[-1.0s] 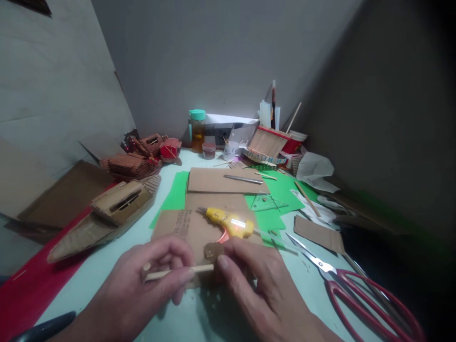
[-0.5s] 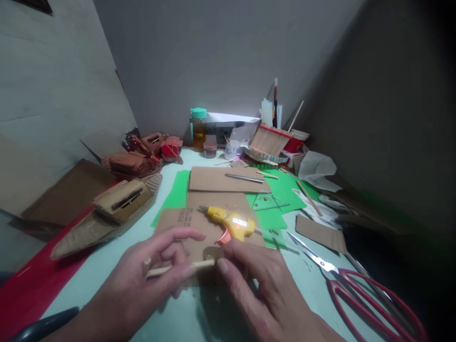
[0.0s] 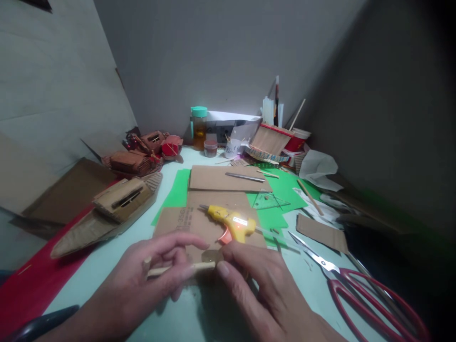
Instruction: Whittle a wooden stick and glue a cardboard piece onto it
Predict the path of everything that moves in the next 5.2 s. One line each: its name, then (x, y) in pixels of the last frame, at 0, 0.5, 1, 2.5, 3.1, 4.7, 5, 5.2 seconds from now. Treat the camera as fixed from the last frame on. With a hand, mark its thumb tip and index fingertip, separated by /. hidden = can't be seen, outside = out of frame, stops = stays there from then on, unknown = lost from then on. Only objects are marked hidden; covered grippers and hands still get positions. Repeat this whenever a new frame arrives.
long wooden stick: (187, 268) (187, 269) (189, 272) (190, 270) (189, 273) (196, 253) (193, 248) (191, 243)
small rounded cardboard piece: (212, 257) (211, 260) (212, 260) (209, 267) (208, 271) (239, 272) (222, 266) (223, 252)
short wooden stick offcut: (147, 264) (145, 270) (143, 278) (143, 275) (149, 276) (126, 253) (130, 245) (131, 245)
left hand: (198, 256)/(206, 249) (200, 258)/(201, 259) (197, 260)/(203, 256) (194, 260)/(195, 261) (195, 262)/(202, 266) (174, 235)/(174, 264) (177, 228)/(173, 251) (175, 226)/(176, 244)
right hand: (227, 258)/(223, 287) (228, 262)/(225, 292) (223, 263)/(230, 293) (220, 270)/(230, 295) (216, 273)/(217, 280) (240, 269)/(227, 276) (218, 289)/(215, 260) (237, 288)/(236, 232)

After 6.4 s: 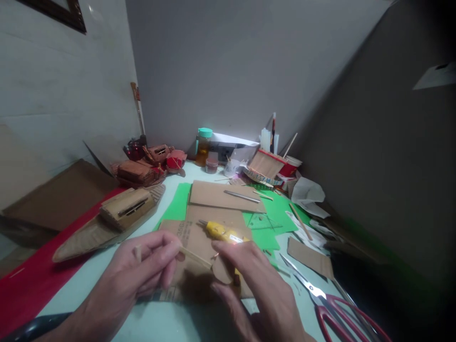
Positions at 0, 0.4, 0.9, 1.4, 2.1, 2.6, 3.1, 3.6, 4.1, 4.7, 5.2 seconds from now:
long wooden stick: (192, 256) (192, 258) (202, 253) (200, 274) (202, 282) (195, 264) (195, 269) (196, 277) (195, 273) (198, 278) (189, 269)
small rounded cardboard piece: (222, 270) (222, 269) (224, 264) (215, 271) (212, 278) (209, 262) (210, 269) (210, 275) (211, 273) (213, 276) (210, 267)
short wooden stick offcut: (138, 256) (138, 254) (148, 260) (155, 293) (157, 301) (155, 270) (158, 270) (155, 275) (155, 279) (145, 308) (145, 307)
left hand: (181, 240)/(177, 264) (181, 241)/(173, 270) (190, 248)/(181, 274) (197, 273)/(201, 293) (199, 281)/(208, 294) (198, 262)/(200, 279) (203, 264)/(209, 273) (203, 271)/(220, 290) (193, 269)/(204, 274) (181, 277)/(217, 271) (183, 271)/(201, 253)
right hand: (221, 280)/(217, 249) (226, 279)/(219, 252) (228, 267)/(220, 273) (215, 273)/(209, 284) (218, 273)/(213, 296) (224, 265)/(212, 247) (216, 277)/(207, 264) (215, 277)/(206, 273) (217, 272)/(208, 268) (220, 279)/(212, 275) (233, 260)/(222, 292)

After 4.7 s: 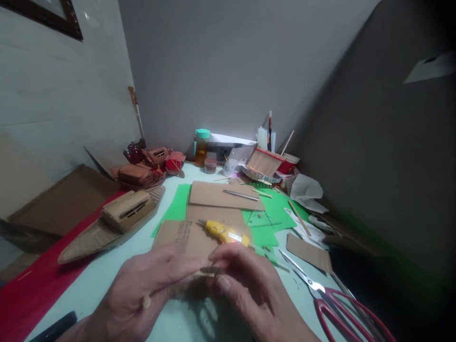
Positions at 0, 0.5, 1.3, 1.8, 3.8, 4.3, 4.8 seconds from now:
long wooden stick: (196, 274) (188, 265) (195, 270) (189, 250) (179, 255) (178, 281) (183, 271)
small rounded cardboard piece: (211, 271) (207, 263) (211, 270) (208, 252) (206, 261) (213, 286) (206, 284)
short wooden stick offcut: (146, 302) (146, 301) (164, 296) (155, 254) (122, 264) (90, 315) (112, 285)
left hand: (180, 273)/(214, 266) (182, 267)/(199, 250) (171, 272)/(193, 271) (177, 240)/(185, 234) (166, 247)/(168, 253) (159, 274)/(166, 278) (157, 255)/(165, 263)
right hand: (217, 274)/(210, 270) (228, 255)/(219, 286) (211, 270)/(207, 296) (230, 263)/(225, 287) outside outside (257, 273)/(256, 304)

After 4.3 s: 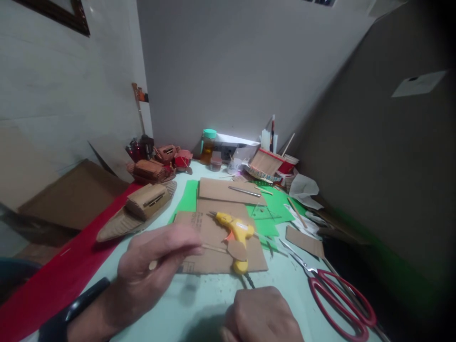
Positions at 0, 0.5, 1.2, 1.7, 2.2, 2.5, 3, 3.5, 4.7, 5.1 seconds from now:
long wooden stick: (210, 248) (211, 243) (208, 239) (213, 241) (214, 243) (218, 251) (220, 254) (214, 253) (222, 254) (231, 247)
small rounded cardboard piece: (237, 251) (230, 252) (231, 241) (235, 242) (230, 260) (234, 270) (235, 271) (233, 268) (236, 265) hidden
short wooden stick offcut: (152, 266) (161, 249) (155, 253) (160, 253) (172, 233) (175, 239) (180, 240) (180, 240) (186, 229) (185, 237)
left hand: (193, 244)/(203, 244) (189, 232)/(198, 236) (185, 234)/(198, 233) (191, 235)/(201, 234) (203, 223)/(201, 235) (206, 231)/(204, 244) (210, 236)/(211, 248) (208, 231)/(204, 251) (205, 223)/(213, 235) (192, 213)/(213, 223)
right hand: (235, 313)/outside (269, 243)/(268, 264) (251, 229)/(247, 231) (266, 243)/(262, 247) (260, 245)/(253, 249) (258, 241)/(251, 249) (257, 245)/(252, 256) (255, 242)/(252, 250) (234, 262)/(235, 273) (242, 249)/(242, 266)

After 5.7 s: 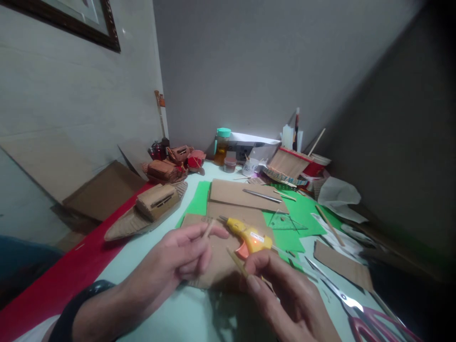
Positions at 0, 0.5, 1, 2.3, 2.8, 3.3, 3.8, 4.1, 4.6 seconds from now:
long wooden stick: (237, 263) (234, 263) (221, 280) (211, 257) (213, 258) (214, 262) (211, 264) (207, 268) (194, 248)
small rounded cardboard piece: hidden hidden (243, 316) (233, 282) (231, 277) (226, 280) (216, 290) (209, 296) (200, 289)
short wooden stick offcut: (206, 235) (210, 239) (198, 241) (184, 226) (183, 226) (186, 228) (194, 234) (187, 230) (191, 228)
left hand: (214, 236)/(226, 235) (221, 251)/(223, 251) (216, 246)/(214, 254) (203, 230)/(199, 241) (203, 226)/(194, 243) (204, 229)/(193, 250) (212, 242)/(199, 262) (205, 232)/(194, 252) (198, 220)/(194, 244)
right hand: (249, 267)/(251, 290) (246, 270)/(249, 294) (264, 265)/(248, 271) (265, 273)/(267, 305) (258, 281)/(262, 306) (257, 279)/(258, 285) (222, 266)/(222, 281) (204, 255)/(207, 265) (189, 249)/(187, 262)

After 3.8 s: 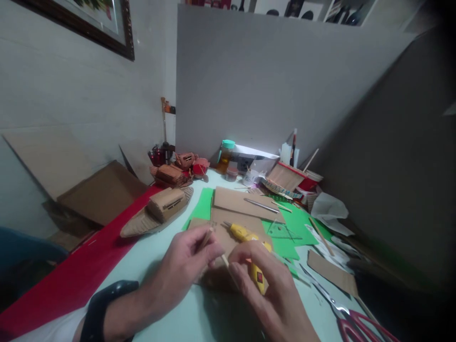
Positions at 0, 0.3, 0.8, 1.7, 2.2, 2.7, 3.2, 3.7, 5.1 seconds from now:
long wooden stick: (225, 260) (222, 263) (211, 245) (225, 234) (219, 232) (216, 233) (199, 256) hidden (205, 251)
small rounded cardboard piece: (231, 281) (226, 285) (216, 281) hidden hidden hidden hidden hidden hidden
short wooden stick offcut: (210, 234) (205, 229) (207, 228) (210, 226) (222, 227) (220, 230) (119, 200) hidden hidden
left hand: (227, 241)/(215, 258) (221, 232)/(211, 249) (216, 221)/(210, 243) (215, 225)/(222, 236) (225, 232)/(226, 242) (223, 232)/(221, 245) (121, 206)/(122, 215) (123, 224)/(129, 241) (157, 211)/(159, 208)
right hand: (234, 262)/(233, 276) (220, 252)/(220, 262) (208, 245)/(203, 258) (228, 235)/(221, 240) (224, 237)/(227, 239) (223, 240)/(225, 241) (211, 259)/(210, 272) (187, 257)/(185, 263) (230, 248)/(224, 257)

